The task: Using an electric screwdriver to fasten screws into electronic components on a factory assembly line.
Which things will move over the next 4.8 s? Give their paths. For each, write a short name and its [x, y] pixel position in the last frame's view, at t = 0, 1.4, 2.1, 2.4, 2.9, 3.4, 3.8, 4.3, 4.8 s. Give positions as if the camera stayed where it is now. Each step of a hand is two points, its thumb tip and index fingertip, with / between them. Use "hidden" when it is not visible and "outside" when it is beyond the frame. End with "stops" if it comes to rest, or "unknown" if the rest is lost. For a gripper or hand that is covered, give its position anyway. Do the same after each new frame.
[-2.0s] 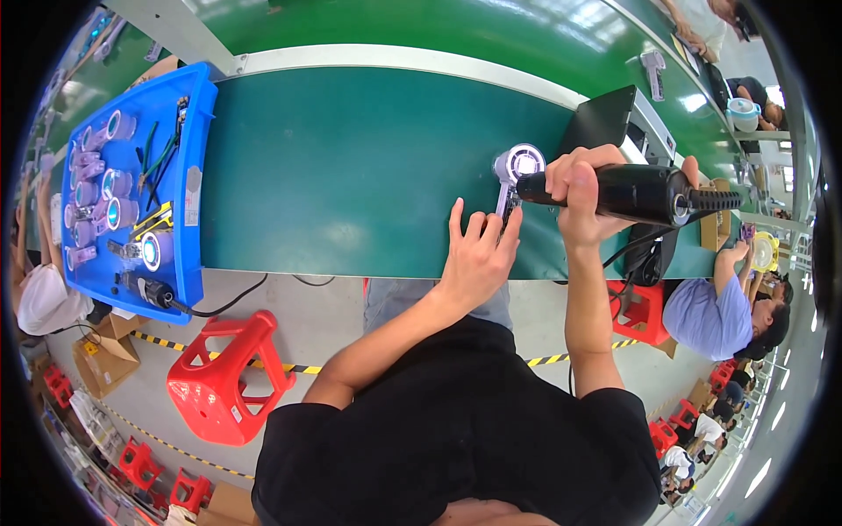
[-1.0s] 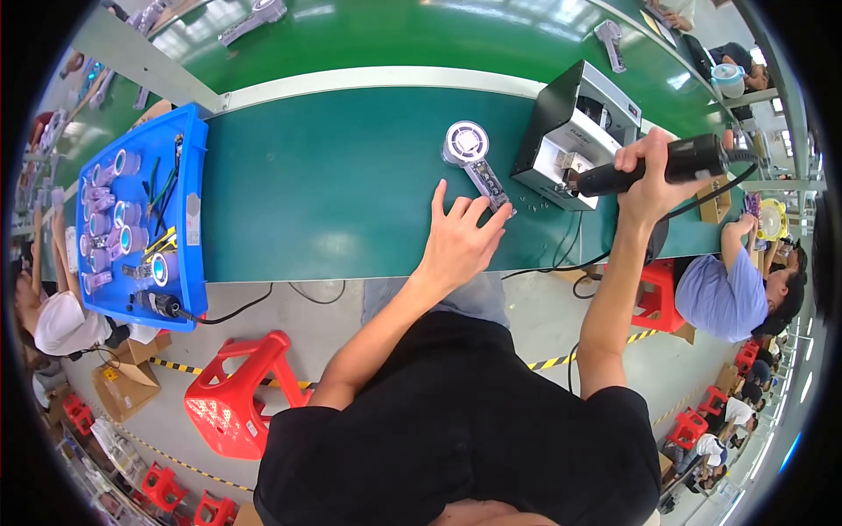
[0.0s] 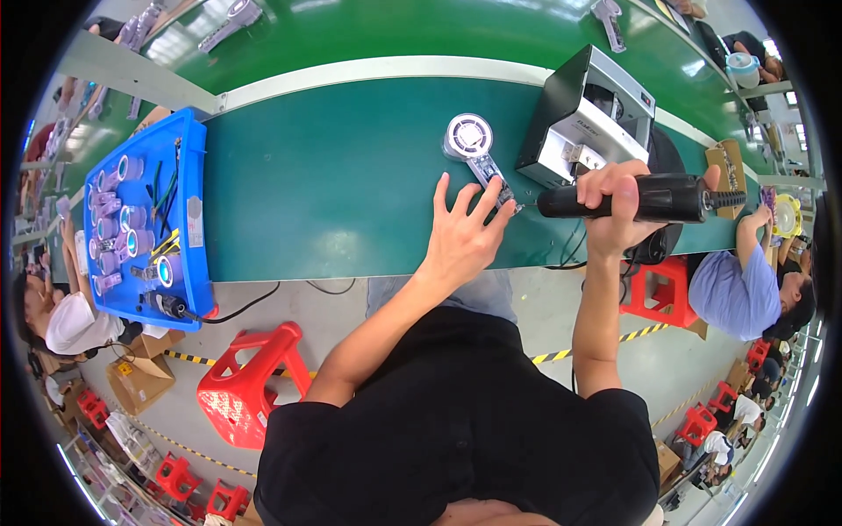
black electric screwdriver: [631, 199] [665, 150] [611, 210] [604, 226] [600, 237] [658, 262] [684, 270] [675, 151] [644, 147]
lilac handheld fan: [478, 155] [474, 154] [477, 154] [476, 154] [470, 150] outside stops
lilac handheld fan: [609, 24] [609, 24] [609, 24] [609, 24] [609, 24] [609, 24] [609, 4] [502, 142] [480, 177]
left hand: [498, 223]/[511, 205] [500, 227]/[506, 183] [497, 220]/[506, 182] [496, 219]/[506, 183] [495, 215]/[503, 178] [499, 45]/[525, 6] [534, 39]/[539, 27] [463, 187]/[467, 151] [483, 225]/[492, 191]
right hand: [625, 176]/[613, 179] [660, 109]/[731, 109] [592, 187]/[587, 194] [577, 214]/[574, 210] [568, 239]/[572, 223] [650, 262]/[636, 246] [681, 264]/[669, 254] [660, 111]/[739, 114] [640, 110]/[710, 98]

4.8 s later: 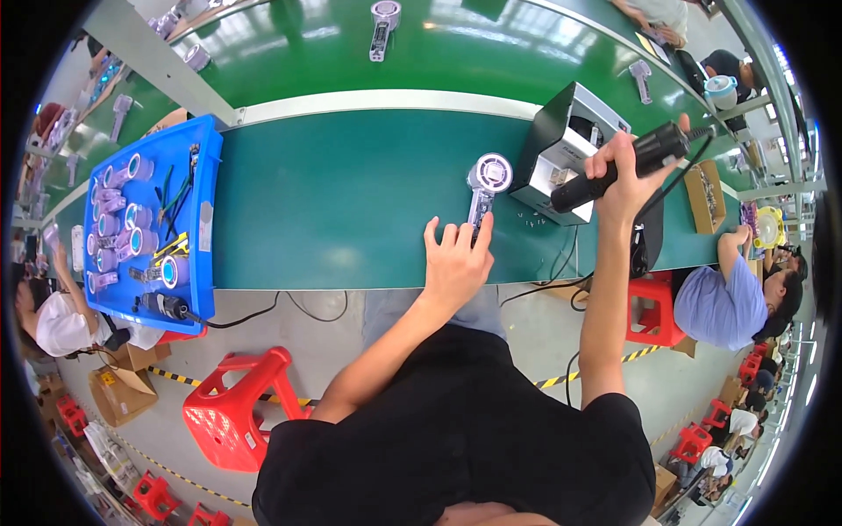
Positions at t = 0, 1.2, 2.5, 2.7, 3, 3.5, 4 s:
black electric screwdriver: [621, 166] [615, 166] [562, 172] [578, 177] [691, 181] [648, 181] [640, 181]
right hand: [616, 134]/[677, 118] [598, 139]/[678, 120] [537, 147]/[550, 140] [572, 154]/[572, 161] [697, 145]/[697, 159] [647, 148]/[710, 144] [649, 147]/[712, 136]

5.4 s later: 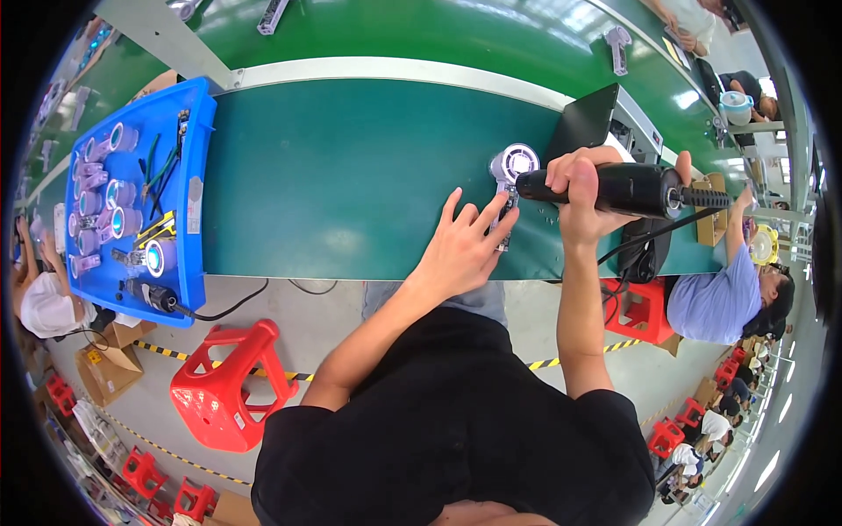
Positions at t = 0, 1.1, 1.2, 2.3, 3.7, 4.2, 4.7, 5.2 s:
black electric screwdriver: [605, 188] [675, 186] [675, 185] [625, 256] [628, 241] [603, 278] [628, 275] [620, 271]
lilac handheld fan: [510, 181] [503, 176] [503, 176] [500, 175] [501, 173] [500, 172] [485, 146] outside
left hand: [491, 250]/[518, 212] [519, 247]/[529, 215] [518, 248]/[529, 219] [514, 242]/[527, 230] [514, 242]/[528, 212] [510, 239]/[526, 212] [499, 209]/[512, 181] [515, 40]/[526, 10]
right hand: [585, 156]/[639, 140] [681, 157]/[735, 159] [680, 154]/[732, 154] [607, 238]/[601, 238] [619, 219]/[643, 205] [566, 264]/[572, 258] [592, 268]/[622, 244] [587, 258]/[630, 247]

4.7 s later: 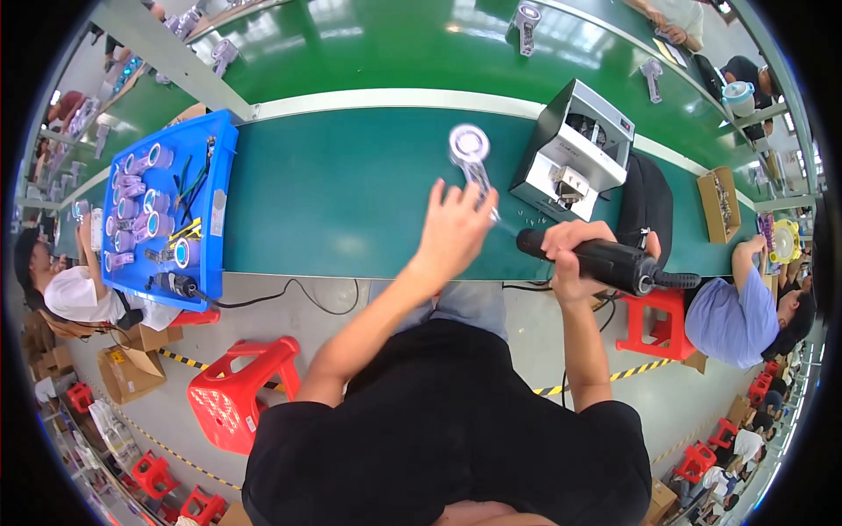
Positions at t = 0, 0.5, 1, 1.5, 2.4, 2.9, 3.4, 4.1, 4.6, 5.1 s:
black electric screwdriver: [592, 258] [593, 260] [656, 247] [630, 160] [552, 159] [558, 177] [639, 173] [538, 160] [525, 164] [649, 167]
lilac handheld fan: [474, 163] [373, 37] stops
lilac handheld fan: [526, 26] [526, 26] [495, 55] [481, 189] [475, 188] [476, 187] [475, 188] [473, 188] [471, 186] [480, 190]
left hand: [480, 217]/[489, 189] [491, 61]/[495, 31] [481, 84]/[488, 63] [472, 249]/[475, 210] [485, 254]/[486, 214] [488, 255]/[486, 214] [481, 256]/[485, 213] [481, 256]/[487, 213] [477, 260]/[488, 214] [502, 254]/[503, 214]
right hand: [549, 253]/[584, 228] [556, 250]/[603, 235] [678, 270]/[689, 214] [694, 170]/[645, 99] [620, 185]/[560, 111] [633, 213]/[578, 131] [720, 212]/[662, 131] [625, 192]/[545, 111] [582, 204]/[520, 124] [724, 198]/[664, 125]

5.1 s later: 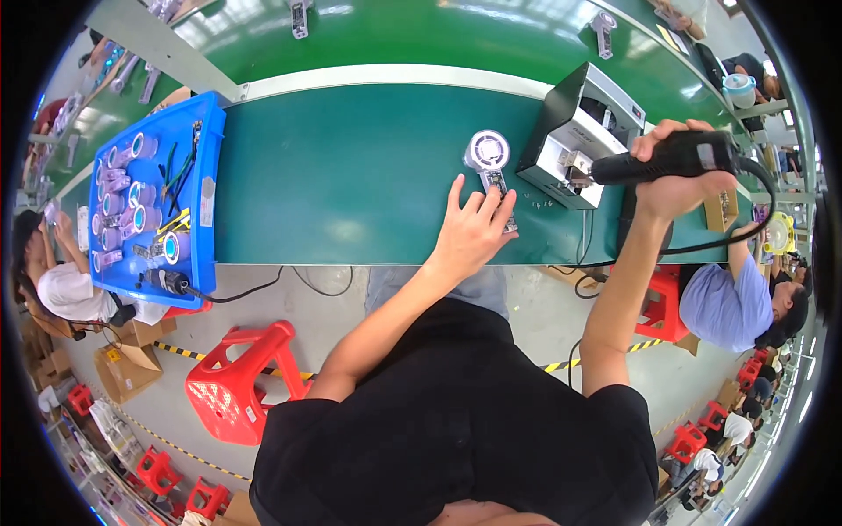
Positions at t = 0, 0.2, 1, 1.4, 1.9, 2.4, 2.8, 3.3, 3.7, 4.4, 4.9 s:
black electric screwdriver: [664, 158] [649, 147] [617, 203] [608, 232] [664, 212] [648, 149] [614, 211] [602, 226] [604, 236] [600, 237] [591, 247]
left hand: [508, 235]/[511, 195] [510, 239]/[517, 203] [506, 230]/[515, 216] [505, 231]/[516, 216] [506, 231]/[519, 212] [506, 232]/[518, 198] stops
right hand: [737, 197]/[681, 117] [723, 164]/[662, 104] [687, 240]/[632, 164] [660, 294]/[614, 205] [721, 283]/[691, 180] [722, 167]/[652, 107] [692, 255]/[628, 174] [671, 283]/[609, 191] [665, 302]/[612, 202] [665, 303]/[611, 203] [641, 326]/[592, 224]

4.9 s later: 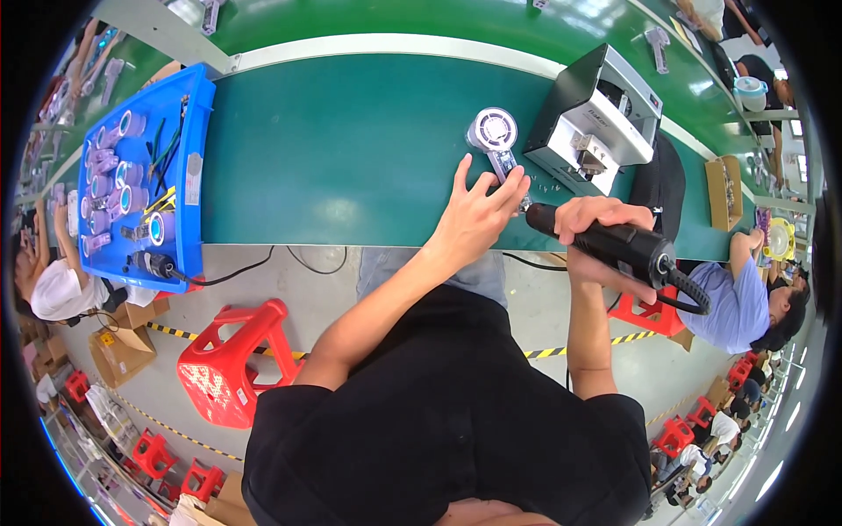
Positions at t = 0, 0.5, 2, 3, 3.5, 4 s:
black electric screwdriver: [604, 239] [616, 225] [686, 164] [596, 112] [584, 105] [568, 105]
lilac handheld fan: [499, 150] [500, 146] outside stops
lilac handheld fan: [539, 4] [539, 4] [488, 149] [476, 138] [472, 134] [471, 131]
left hand: [509, 214]/[525, 180] [502, 204]/[513, 172] [474, 198]/[471, 153] [477, 205]/[476, 160] stops
right hand: [651, 328]/[607, 214] [674, 293]/[634, 187] [750, 216]/[709, 124] [690, 151]/[611, 61] [677, 141]/[595, 59] [646, 156]/[558, 65]

